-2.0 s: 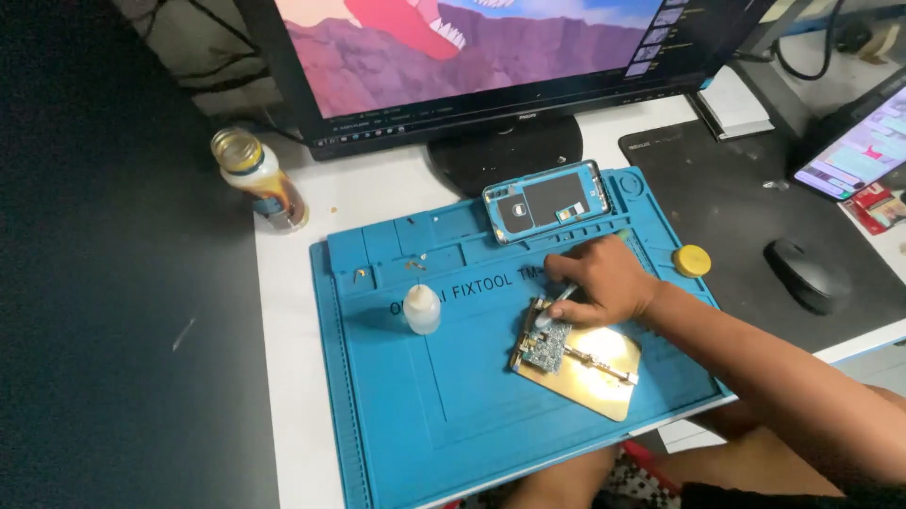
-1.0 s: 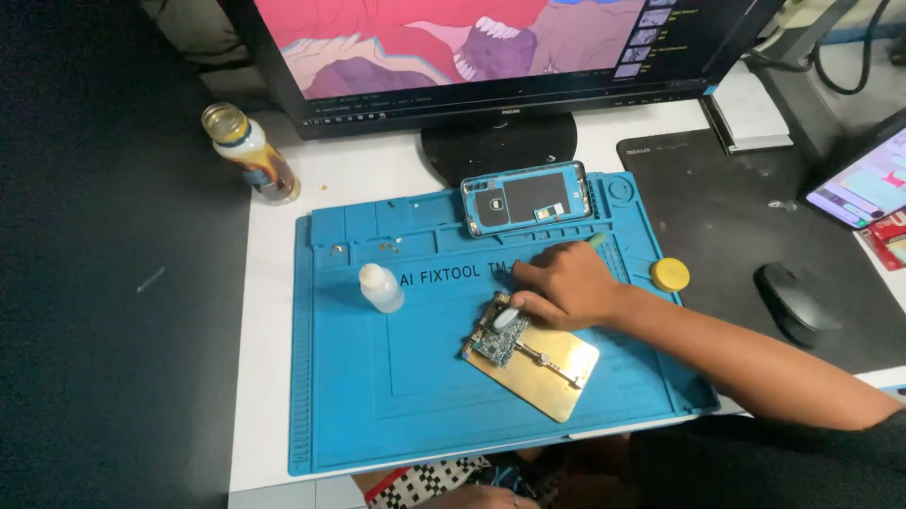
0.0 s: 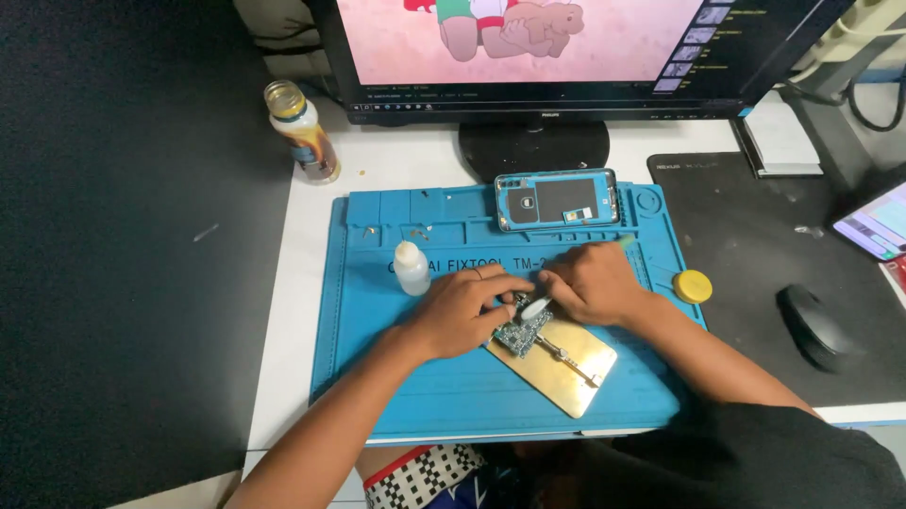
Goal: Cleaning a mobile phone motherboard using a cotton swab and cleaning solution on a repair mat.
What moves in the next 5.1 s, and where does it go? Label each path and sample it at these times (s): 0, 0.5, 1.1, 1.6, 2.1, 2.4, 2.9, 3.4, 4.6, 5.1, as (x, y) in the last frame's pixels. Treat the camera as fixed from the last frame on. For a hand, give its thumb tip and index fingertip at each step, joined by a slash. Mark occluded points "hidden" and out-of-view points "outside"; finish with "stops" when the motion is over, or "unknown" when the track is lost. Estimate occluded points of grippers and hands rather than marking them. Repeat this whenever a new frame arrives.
white and green toothbrush: (546, 300) (540, 301) (556, 294) (563, 290) (561, 240) (567, 253) (558, 300) (549, 319) (560, 304) (548, 324)
left hand: (506, 300)/(524, 287) (514, 354)/(528, 293) (510, 357)/(524, 292) (512, 356)/(523, 296) (522, 373)/(529, 291) (529, 375)/(531, 297) (523, 378)/(525, 295) (521, 372)/(528, 293) (523, 370)/(539, 309) (518, 368)/(534, 305)
right hand: (537, 274)/(563, 291) (527, 275)/(561, 286) (544, 277)/(573, 287) (560, 266)/(580, 282) (569, 250)/(556, 253) (579, 250)/(563, 244) (555, 266)/(581, 289) (546, 280)/(591, 295) (562, 272)/(596, 292) (544, 285)/(586, 302)

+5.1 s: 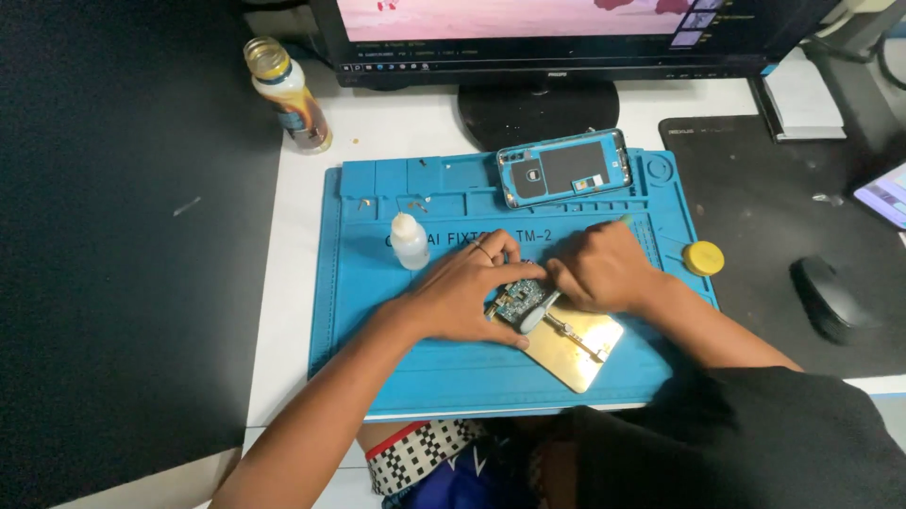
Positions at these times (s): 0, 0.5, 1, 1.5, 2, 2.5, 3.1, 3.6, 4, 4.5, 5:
white and green toothbrush: (551, 300) (567, 278) (559, 296) (570, 284) (561, 282) (551, 296) (553, 280) (551, 273) (555, 253) (542, 290) (549, 254)
left hand: (520, 345)/(537, 280) (522, 345)/(539, 282) (523, 343)/(537, 282) (521, 346)/(539, 282) (522, 346)/(538, 281) (521, 347)/(536, 278) (527, 348)/(536, 272) (524, 352)/(528, 272) (525, 351)/(527, 269) (522, 352)/(536, 247) (519, 352)/(537, 227)
right hand: (547, 259)/(591, 276) (563, 250)/(605, 265) (561, 254)/(602, 270) (561, 255)/(600, 267) (562, 244)/(599, 263) (548, 261)/(586, 274) (560, 245)/(593, 261) (555, 247)/(588, 264) (564, 235)/(594, 256) (549, 253)/(581, 272) (560, 232)/(593, 254)

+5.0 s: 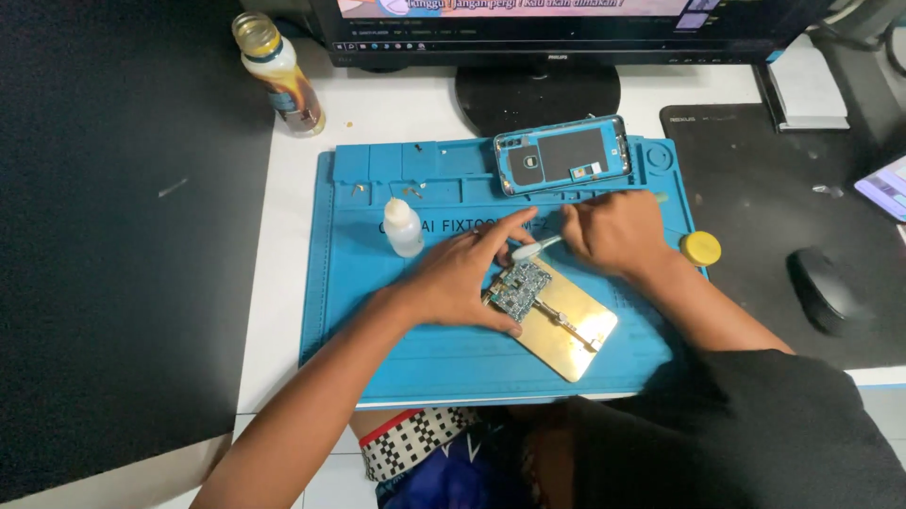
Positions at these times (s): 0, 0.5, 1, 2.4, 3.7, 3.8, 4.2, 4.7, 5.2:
white and green toothbrush: (548, 242) (536, 281) (544, 263) (547, 248) (542, 273) (541, 275) (561, 267) (557, 261) (564, 260)
right hand: (560, 219)/(592, 242) (538, 247)/(575, 264) (544, 263)/(571, 247) (541, 248)/(581, 245) (538, 265)/(575, 257) (537, 269)/(575, 260) (552, 267)/(589, 262) (547, 261)/(577, 260) (561, 258)/(583, 264)

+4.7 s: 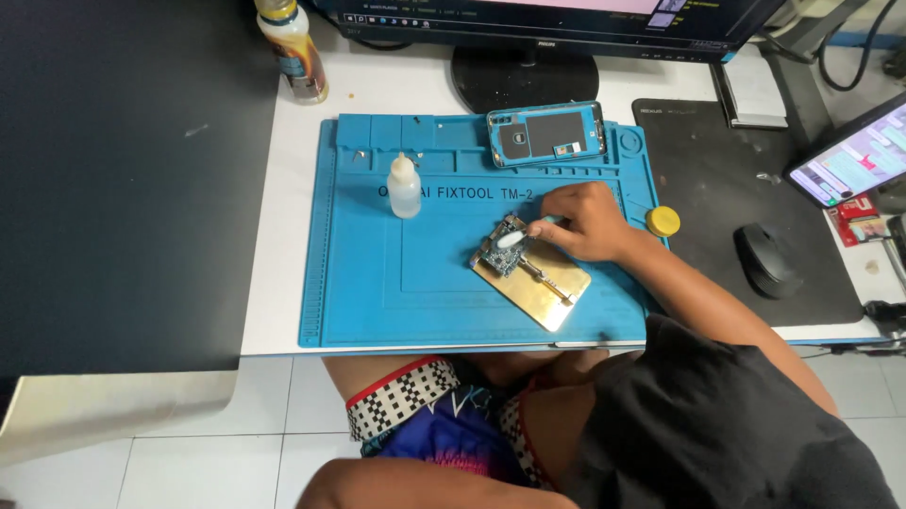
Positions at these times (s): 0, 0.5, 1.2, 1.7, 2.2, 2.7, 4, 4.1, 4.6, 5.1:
white and green toothbrush: (532, 229) (539, 229) (532, 228) (522, 237) (526, 221) (521, 246) (535, 224) (525, 242) (532, 228) (537, 221)
right hand: (524, 227)/(550, 230) (536, 226)/(555, 234) (529, 208)/(567, 229) (519, 206)/(557, 223) (521, 201)/(554, 220) (525, 215)/(558, 231) (539, 200)/(570, 218) (531, 209)/(564, 226) (537, 198)/(568, 223) (538, 200)/(572, 219)

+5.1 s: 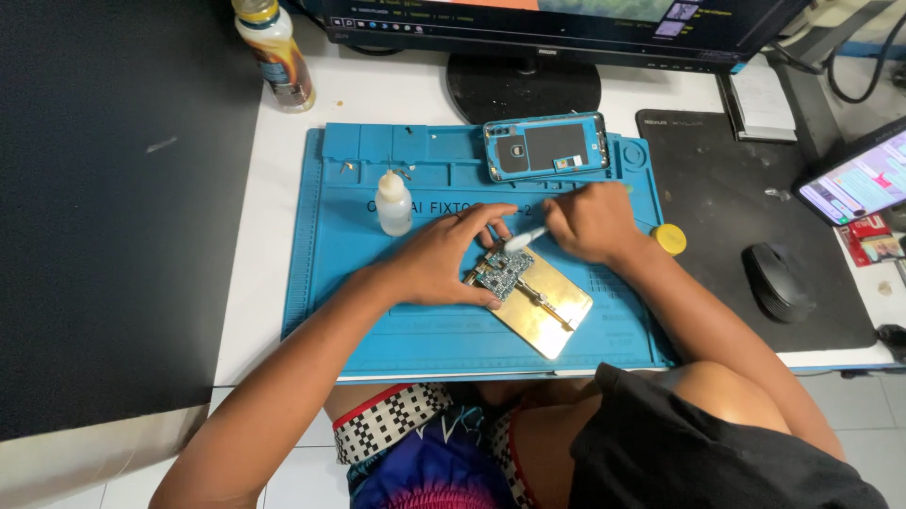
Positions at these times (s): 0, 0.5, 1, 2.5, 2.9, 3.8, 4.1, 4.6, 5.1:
white and green toothbrush: (538, 232) (540, 228) (528, 250) (530, 241) (529, 240) (530, 238) (534, 230) (520, 261) (532, 237)
right hand: (540, 210)/(575, 231) (543, 203)/(576, 228) (531, 217)/(567, 236) (536, 211)/(569, 235) (535, 210)/(570, 232) (533, 212)/(569, 235) (537, 208)/(571, 232) (522, 223)/(560, 242) (530, 218)/(566, 235)

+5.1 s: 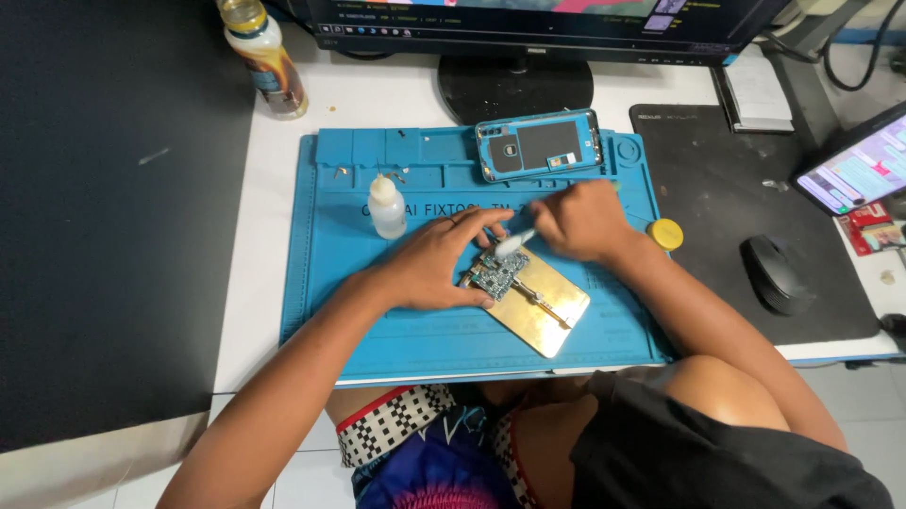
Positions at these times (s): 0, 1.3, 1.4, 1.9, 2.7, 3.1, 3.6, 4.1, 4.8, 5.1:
white and green toothbrush: (527, 236) (522, 247) (521, 252) (531, 230) (528, 245) (523, 252) (521, 259) (527, 242) (526, 247) (520, 256)

